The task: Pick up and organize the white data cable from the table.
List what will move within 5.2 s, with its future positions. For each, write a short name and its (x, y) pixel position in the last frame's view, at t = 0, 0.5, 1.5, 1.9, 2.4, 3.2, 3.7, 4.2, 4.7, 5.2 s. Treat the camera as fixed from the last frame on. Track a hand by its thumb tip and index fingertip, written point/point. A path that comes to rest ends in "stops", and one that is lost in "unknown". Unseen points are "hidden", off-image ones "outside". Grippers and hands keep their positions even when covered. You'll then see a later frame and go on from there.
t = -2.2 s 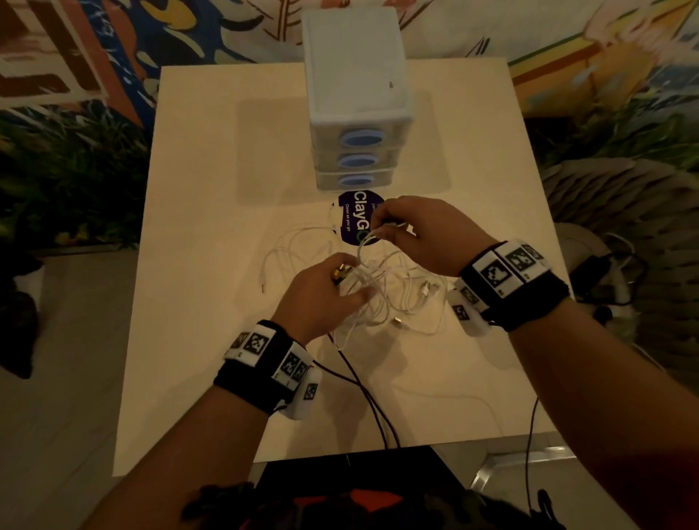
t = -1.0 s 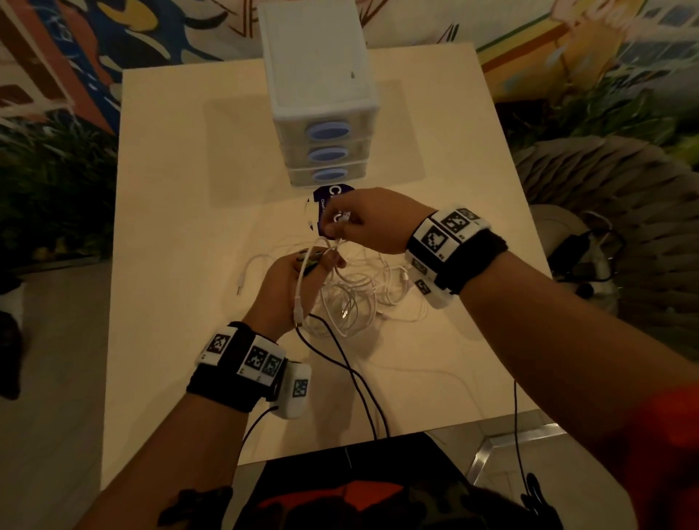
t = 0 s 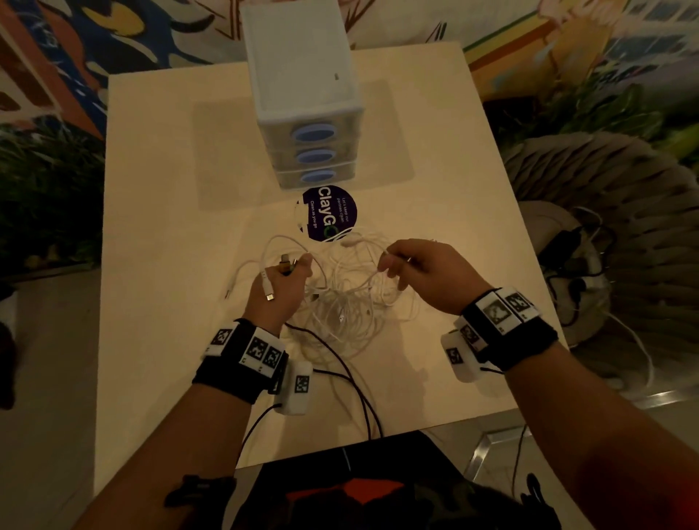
tangle of white cables: (345, 297) (343, 299) (354, 295) (351, 295) (371, 299) (372, 288) (374, 291) (369, 286) (365, 278) (367, 273)
white USB data cable: (278, 238) (249, 261) (340, 235) (326, 239) (382, 276) (416, 302) (438, 314) (448, 282) (452, 282) (454, 289)
bunch of black cables: (344, 369) (331, 374) (352, 369) (352, 369) (364, 374) (353, 377) (355, 379) (351, 378) (356, 389) (355, 387)
left hand: (306, 250)/(313, 275) (293, 265)/(283, 300) (333, 245)/(347, 262) (324, 243)/(340, 257) (387, 274)/(378, 272) (335, 256)/(345, 266) (327, 256)/(330, 270) (329, 259)/(316, 257) (353, 302)/(364, 302) (373, 303)/(372, 303)
right hand: (388, 258)/(382, 269) (396, 235)/(389, 250) (386, 284)/(387, 285) (366, 283)/(370, 281) (387, 278)/(387, 283) (434, 276)/(433, 278) (439, 261)/(437, 300) (464, 245)/(449, 254) (471, 257)/(470, 253) (468, 273)/(464, 263)

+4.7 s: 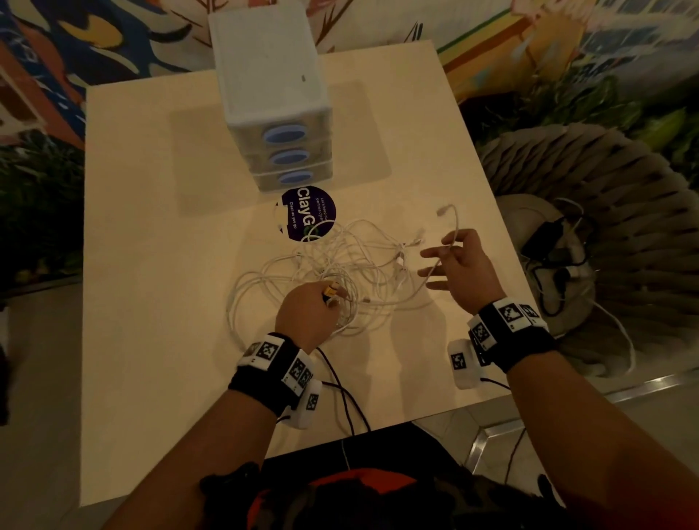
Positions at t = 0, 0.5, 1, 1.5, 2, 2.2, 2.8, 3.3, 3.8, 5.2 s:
tangle of white cables: (344, 275) (346, 271) (343, 263) (354, 285) (356, 286) (363, 282) (357, 281) (360, 277) (355, 268) (356, 276)
white USB data cable: (428, 275) (432, 282) (420, 240) (404, 248) (372, 263) (359, 269) (348, 226) (374, 223) (382, 243) (393, 266)
bunch of black cables: (339, 385) (337, 383) (336, 378) (327, 384) (327, 376) (332, 373) (329, 370) (340, 374) (349, 377) (347, 378)
left hand: (333, 299)/(345, 299) (353, 300)/(352, 300) (359, 300)/(347, 296) (331, 285)/(321, 292) (306, 270)/(315, 271) (325, 283)/(338, 282) (310, 274)/(323, 289) (357, 277)/(353, 259) (366, 277)/(363, 258) (337, 272)/(340, 278)
right hand: (446, 250)/(444, 245) (445, 266)/(440, 256) (353, 277)/(371, 284) (374, 274)/(381, 283) (386, 270)/(396, 282) (390, 265)/(401, 280) (385, 272)/(399, 258) (359, 267)/(356, 268) (381, 241)/(375, 246) (380, 284)/(382, 270)

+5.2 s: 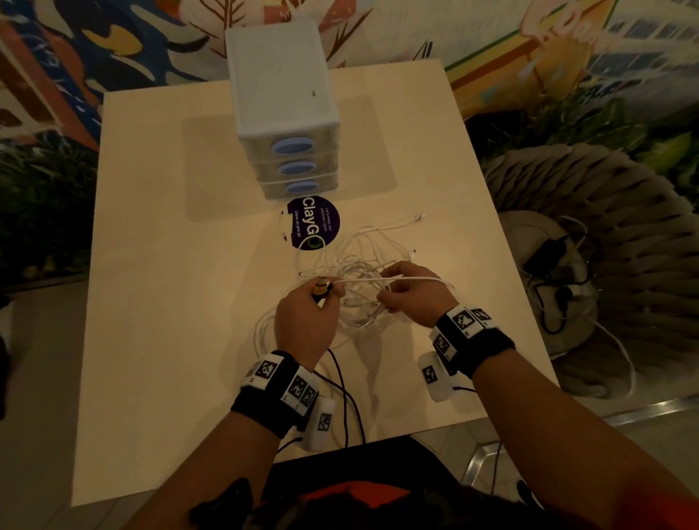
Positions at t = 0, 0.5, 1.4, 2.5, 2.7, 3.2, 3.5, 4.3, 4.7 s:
white USB data cable: (393, 279) (397, 285) (398, 295) (413, 271) (407, 269) (389, 300) (390, 286) (395, 308) (407, 311)
bunch of black cables: (343, 388) (351, 393) (348, 395) (341, 403) (328, 398) (335, 382) (330, 382) (341, 396) (343, 400)
left hand: (338, 282)/(340, 288) (350, 289)/(355, 281) (362, 297)/(352, 311) (346, 332)/(349, 308) (342, 307)/(338, 282) (349, 281)/(355, 281) (352, 282)/(348, 270) (346, 296)/(352, 306) (329, 299)/(331, 308)
right hand: (381, 295)/(382, 282) (373, 298)/(375, 287) (380, 304)/(375, 295) (403, 247)/(379, 245) (395, 249)/(371, 252) (382, 297)/(372, 261) (376, 287)/(368, 298) (388, 298)/(399, 293) (398, 283)/(406, 286)

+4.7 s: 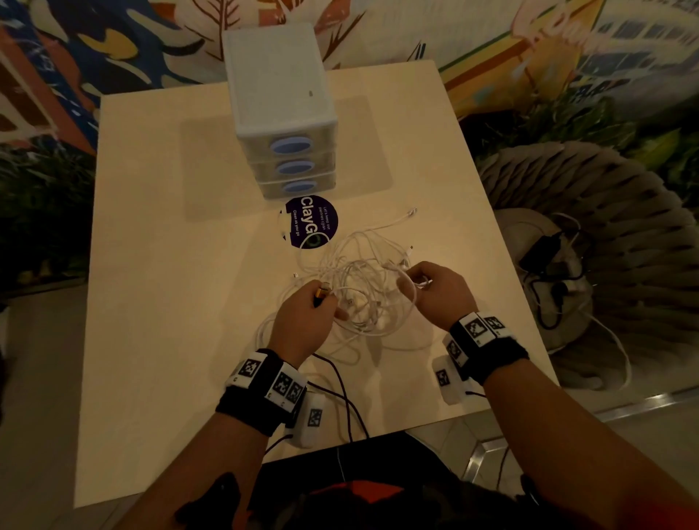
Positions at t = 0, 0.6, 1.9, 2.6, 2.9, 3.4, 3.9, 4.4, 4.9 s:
tangle of white cables: (360, 293) (358, 292) (359, 289) (356, 289) (353, 278) (348, 277) (339, 276) stops
white USB data cable: (406, 306) (423, 309) (408, 360) (403, 363) (391, 362) (372, 285) (368, 291) (386, 269) (398, 261)
bunch of black cables: (345, 394) (347, 398) (334, 388) (338, 385) (344, 389) (335, 385) (334, 388) (327, 387) (321, 385)
left hand: (329, 295)/(331, 304) (343, 286)/(333, 308) (320, 284)/(332, 300) (331, 286)/(346, 300) (330, 279)/(350, 293) (331, 272)/(345, 302) (333, 290)/(335, 307) (315, 287)/(316, 303) (320, 292)/(307, 282)
right hand: (397, 279)/(405, 282) (435, 304)/(442, 276) (388, 293)/(388, 290) (366, 302)/(366, 304) (379, 276)/(377, 281) (370, 290)/(385, 287) (373, 288)/(380, 280) (401, 262)/(399, 260) (418, 253)/(413, 246)

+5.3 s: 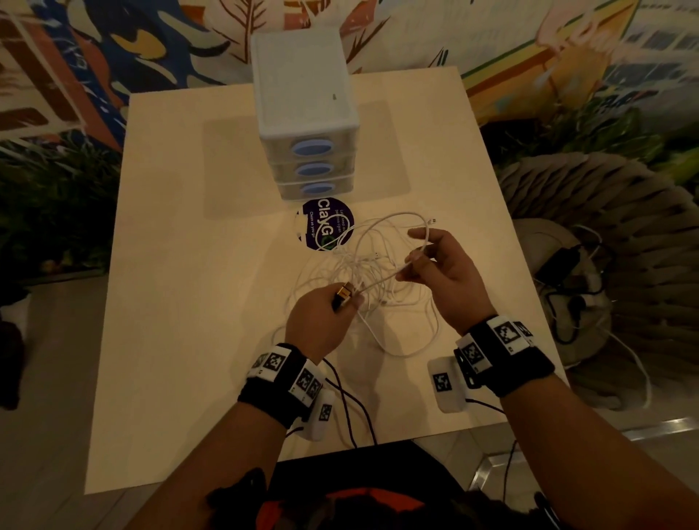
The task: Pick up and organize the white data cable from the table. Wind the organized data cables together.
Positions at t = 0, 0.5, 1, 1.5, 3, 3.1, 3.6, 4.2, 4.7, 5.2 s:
tangle of white cables: (358, 275) (352, 273) (362, 284) (365, 287) (362, 294) stops
white USB data cable: (404, 268) (373, 300) (373, 292) (425, 260) (427, 242) (416, 253) (421, 273) (371, 345) (440, 273) (415, 391)
bunch of black cables: (341, 390) (339, 391) (332, 392) (332, 396) (346, 416) (351, 422) (352, 422) (341, 421) (338, 439) (300, 449)
left hand: (359, 293)/(351, 308) (363, 296)/(352, 311) (342, 300)/(331, 321) (326, 293)/(323, 306) (389, 329)/(340, 319) (419, 361)/(370, 327) (376, 336)/(376, 332) (353, 310)/(355, 313) (393, 326)/(370, 352) (355, 383)/(345, 355)
right hand: (417, 255)/(414, 235) (373, 298)/(364, 292) (387, 278)/(383, 283) (459, 244)/(447, 253) (420, 253)/(436, 292) (399, 250)/(410, 291) (406, 227)/(406, 269) (381, 350)/(385, 357) (491, 256)/(489, 259) (415, 272)/(412, 276)

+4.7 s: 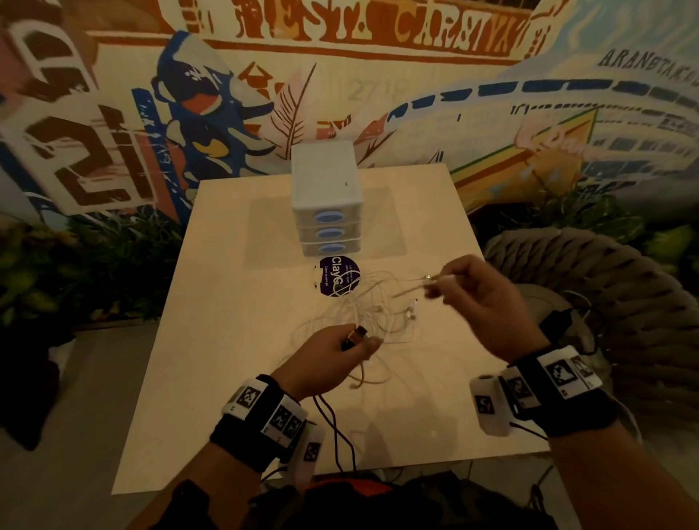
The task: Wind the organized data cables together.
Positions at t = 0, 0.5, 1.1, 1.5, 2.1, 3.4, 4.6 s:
white USB data cable: (406, 292) (383, 364) (317, 374) (333, 348) (316, 343) (363, 338) (311, 347)
bunch of black cables: (332, 423) (302, 428) (293, 397) (277, 397) (300, 391) (347, 388) (311, 351)
left hand: (377, 336)/(361, 359) (347, 377)/(341, 358) (301, 285)/(323, 306) (249, 261)/(272, 286) (298, 277)/(311, 308) (338, 273)/(357, 295) (293, 267)/(292, 267)
right hand: (439, 280)/(439, 283) (382, 282)/(382, 286) (316, 321)/(319, 331) (376, 388)/(385, 417) (355, 421)/(360, 370) (332, 357)/(328, 307) (332, 388)/(340, 416)

